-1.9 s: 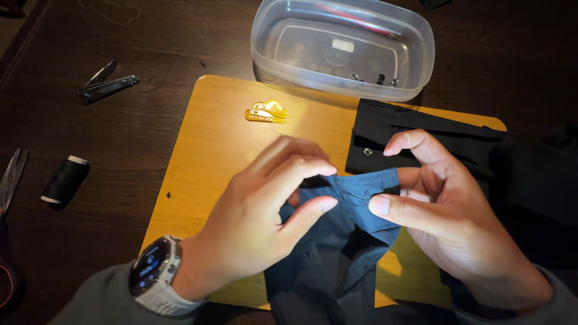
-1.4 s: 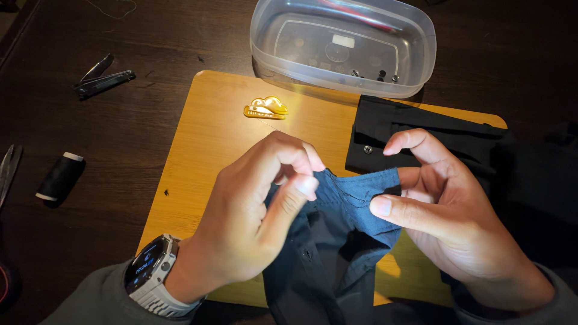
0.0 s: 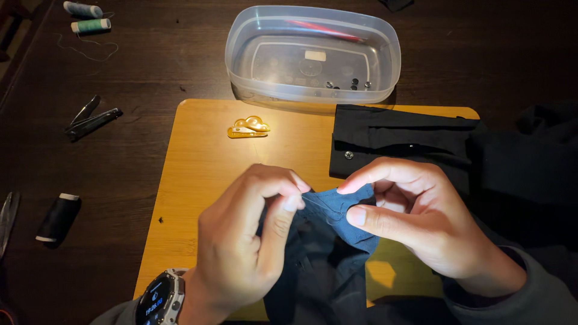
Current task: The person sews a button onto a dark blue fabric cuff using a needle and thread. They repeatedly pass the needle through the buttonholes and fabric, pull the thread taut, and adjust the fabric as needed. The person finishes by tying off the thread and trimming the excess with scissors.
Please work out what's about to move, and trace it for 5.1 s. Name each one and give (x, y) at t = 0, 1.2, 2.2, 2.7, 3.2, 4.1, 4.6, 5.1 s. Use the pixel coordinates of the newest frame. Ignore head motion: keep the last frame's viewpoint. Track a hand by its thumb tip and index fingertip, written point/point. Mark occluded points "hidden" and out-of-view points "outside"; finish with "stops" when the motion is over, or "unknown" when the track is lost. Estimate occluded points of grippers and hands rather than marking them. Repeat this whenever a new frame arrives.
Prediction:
dark blue shirt sleeve with cuff: (325, 239) (329, 242) (320, 236) (306, 232) (305, 237) (312, 220) (315, 197) (308, 193)
yellow cloud-shaped thread cutter: (248, 128) (248, 128) (248, 128) (248, 128) (248, 128) (262, 157) (336, 221) (332, 212)
left hand: (292, 192)/(293, 189) (326, 231)/(333, 214) (314, 206)/(309, 200) (267, 182)/(264, 176) outside (247, 162)/(249, 136) (328, 228)/(316, 177) (327, 219)/(322, 177)
right hand: (359, 215)/(343, 194) (348, 224)/(353, 190) (330, 221)/(329, 198) (331, 205)/(335, 182) (339, 207)/(345, 184) (343, 200)/(344, 178) (351, 195)/(347, 168) (348, 196)/(345, 170)

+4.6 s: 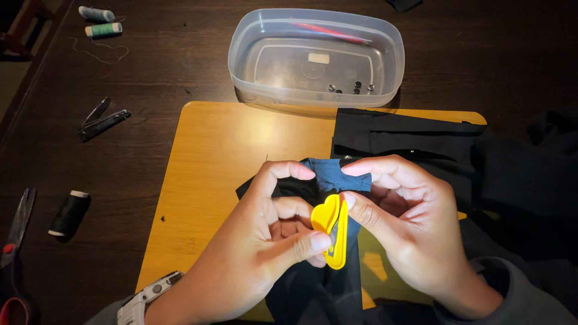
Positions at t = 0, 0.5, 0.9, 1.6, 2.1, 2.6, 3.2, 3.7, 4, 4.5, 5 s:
dark blue shirt sleeve with cuff: (312, 203) (304, 199) (300, 199) (305, 255) (312, 256) (310, 259) (320, 260) (320, 258) (310, 256) (308, 257) (320, 252)
yellow cloud-shaped thread cutter: (331, 229) (329, 220) (334, 221) (336, 230) (338, 232) (337, 236) (336, 235) (331, 225) (317, 222) (321, 207) (323, 195)
left hand: (322, 237)/(313, 183) (321, 227)/(319, 182) (326, 234)/(319, 190) (308, 217)/(302, 212) (310, 217)/(305, 203) (305, 214)/(305, 206) (304, 229)/(303, 207) (297, 216)/(303, 198) (301, 204)/(292, 195) (304, 208)/(297, 195) (310, 213)/(301, 200)
right hand: (349, 202)/(345, 174) (346, 203)/(343, 176) (345, 214)/(342, 178) (343, 223)/(337, 189) (342, 228)/(337, 192) (340, 231)/(331, 195) (336, 227)/(332, 194) (331, 219)/(324, 194) (320, 272)/(315, 192) (320, 254)/(320, 198) (331, 221)/(333, 189)

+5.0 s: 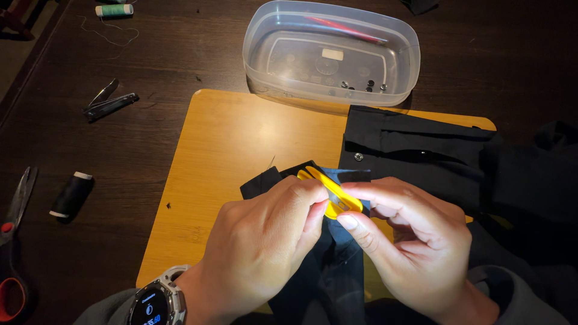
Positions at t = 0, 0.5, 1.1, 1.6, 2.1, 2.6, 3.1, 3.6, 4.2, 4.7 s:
dark blue shirt sleeve with cuff: (332, 248) (331, 249) (330, 252) (334, 250) (311, 228) (311, 234) (321, 243) (328, 265) (301, 298) (301, 298)
yellow cloud-shaped thread cutter: (331, 192) (332, 193) (331, 197) (326, 222) (329, 227) (329, 227) (329, 227) (329, 227) (329, 227) hidden
sewing needle with black thread: (273, 162) (273, 162) (273, 162) (273, 162) (273, 162) hidden hidden hidden (207, 224) (210, 193)
left hand: (327, 208)/(320, 195) (327, 210)/(323, 198) (327, 211)/(326, 198) (321, 207)/(317, 198) (230, 124)/(228, 131) (220, 111)/(218, 102) (189, 93)/(181, 93) (309, 213)/(307, 199) (161, 114)/(213, 96) (148, 123)/(210, 96)
right hand: (344, 218)/(349, 186) (337, 223)/(351, 189) (331, 234)/(342, 197) (346, 211)/(362, 194) (364, 198)/(365, 170) (358, 197)/(366, 175) (365, 188)/(373, 177) (364, 190)/(366, 186) (263, 194)/(264, 156) (236, 178)/(238, 168)

